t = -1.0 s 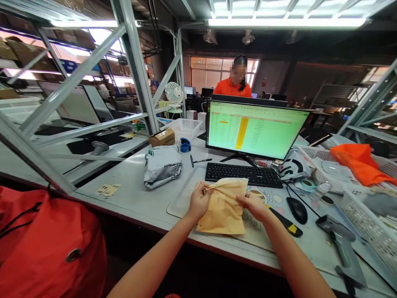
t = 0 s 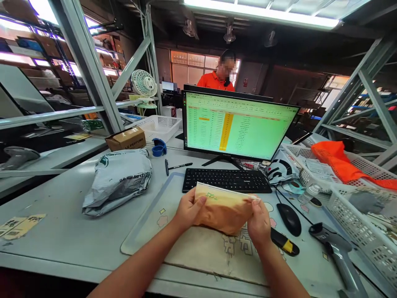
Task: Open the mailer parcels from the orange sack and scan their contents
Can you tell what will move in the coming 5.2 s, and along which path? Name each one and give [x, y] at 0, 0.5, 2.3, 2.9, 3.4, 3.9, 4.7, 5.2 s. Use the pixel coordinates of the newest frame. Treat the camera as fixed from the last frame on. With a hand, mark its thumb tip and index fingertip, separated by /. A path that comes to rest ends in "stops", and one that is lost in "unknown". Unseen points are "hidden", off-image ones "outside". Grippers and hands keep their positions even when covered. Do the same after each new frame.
yellow zip pouch: [223, 210] [235, 248] outside outside outside outside outside outside
left hand: [205, 194]/[206, 185] [247, 199]/[239, 199] [214, 258]/[220, 244] [211, 253]/[213, 236] [209, 256]/[216, 237] [214, 265]/[222, 251] [212, 275]/[229, 261] [202, 253]/[212, 251]
right hand: [255, 198]/[242, 199] [241, 204]/[235, 209] [234, 246]/[227, 243] [232, 250]/[228, 253] [232, 240]/[230, 239] [232, 243]/[227, 241] [263, 282]/[247, 265] unknown

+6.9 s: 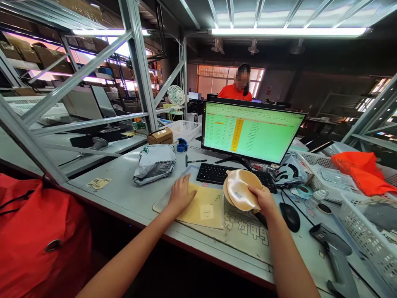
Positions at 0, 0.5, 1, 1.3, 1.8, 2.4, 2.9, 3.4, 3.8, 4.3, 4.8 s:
yellow zip pouch: [202, 206] [201, 188] [201, 188] [201, 188] [201, 188] [201, 188] [201, 188] [201, 188] [201, 188] [201, 188] [208, 193]
beige bra pad with black label: [244, 189] [240, 190] [263, 178] [261, 181] [264, 177] [250, 178] [250, 182] [248, 182] [245, 189] [242, 196] [245, 197]
plain beige bra pad: [226, 194] [225, 192] [229, 177] [229, 181] [231, 178] [219, 167] [235, 182] [231, 181] [226, 181] [248, 177] [251, 179]
left hand: [197, 193]/[194, 179] [229, 177]/[234, 181] [221, 180]/[219, 177] [221, 185]/[221, 191] [223, 180]/[224, 172] [215, 170]/[211, 169] [233, 203]/[233, 193] [234, 202]/[232, 179] [226, 180]/[225, 176] [222, 190]/[222, 186] [215, 205]/[226, 206]
right hand: [247, 186]/[247, 184] [251, 181]/[249, 182] [266, 181]/[271, 180] [271, 183]/[269, 182] [258, 181]/[262, 180] [253, 181]/[252, 181] [238, 190]/[236, 184] [237, 191]/[230, 185] [230, 190]/[233, 181] [247, 184]/[250, 180] [251, 183]/[253, 180]

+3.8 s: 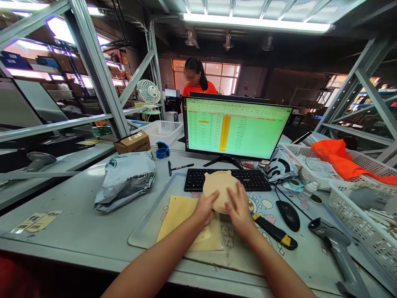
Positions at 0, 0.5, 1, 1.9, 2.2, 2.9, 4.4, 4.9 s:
yellow zip pouch: [188, 222] [188, 222] [204, 230] [176, 259] hidden hidden hidden hidden
beige bra pad with black label: [244, 197] [240, 204] [243, 205] [262, 185] hidden hidden hidden hidden
plain beige bra pad: [221, 190] [244, 182] [247, 182] [236, 191] [245, 178] [203, 200] [217, 234] [225, 257]
left hand: [221, 189]/[218, 184] [216, 201]/[216, 195] [210, 220]/[223, 218] [200, 191]/[191, 199] [183, 197]/[197, 193] [177, 216]/[188, 207] [187, 222]/[175, 233] [195, 225]/[191, 228]
right hand: [227, 201]/[229, 188] [244, 190]/[246, 183] [248, 188]/[249, 182] [246, 196]/[242, 190] [253, 183]/[250, 182] [224, 203]/[219, 207] [227, 229]/[229, 226] [234, 254]/[239, 243]

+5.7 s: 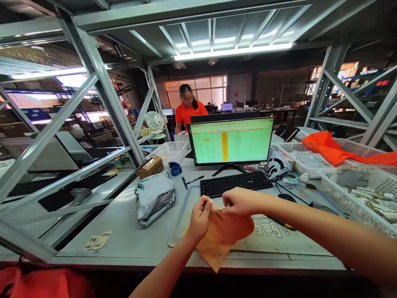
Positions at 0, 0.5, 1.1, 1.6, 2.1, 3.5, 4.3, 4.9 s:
yellow zip pouch: [215, 240] [217, 221] [216, 218] [214, 226] [217, 229] [229, 236] [219, 244] [207, 232]
plain beige bra pad: [236, 226] [220, 190] hidden hidden hidden hidden hidden hidden
left hand: [211, 201]/[211, 206] [191, 193]/[194, 196] [200, 194]/[203, 198] [204, 202]/[208, 208] [207, 206]/[212, 215] [216, 217]/[219, 228] [204, 224]/[202, 236] [181, 220]/[182, 233]
right hand: [228, 212]/[229, 209] [236, 195]/[233, 202] [227, 195]/[224, 184] [207, 199]/[208, 204] [212, 202]/[212, 208] [219, 215]/[225, 220] [211, 226]/[216, 229] [275, 227]/[275, 237]

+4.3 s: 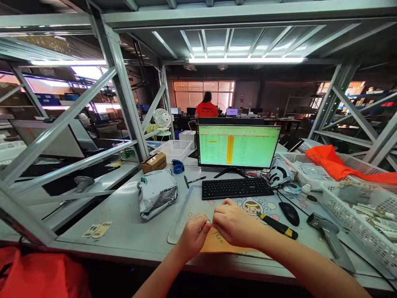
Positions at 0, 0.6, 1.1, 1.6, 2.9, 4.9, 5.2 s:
yellow zip pouch: [222, 243] [210, 230] [230, 250] outside hidden hidden hidden
black computer mouse: [289, 213] [289, 213] [289, 213] [289, 213] [286, 209] [285, 207] [284, 206]
left hand: [209, 222]/[206, 233] [187, 215]/[185, 229] [209, 210]/[213, 216] [289, 273]/[290, 271] [217, 200]/[214, 191] stops
right hand: [216, 224]/[220, 228] [277, 233]/[277, 243] [230, 276]/[226, 241] outside [283, 209]/[285, 204] [282, 207]/[280, 203] [281, 206]/[281, 202]

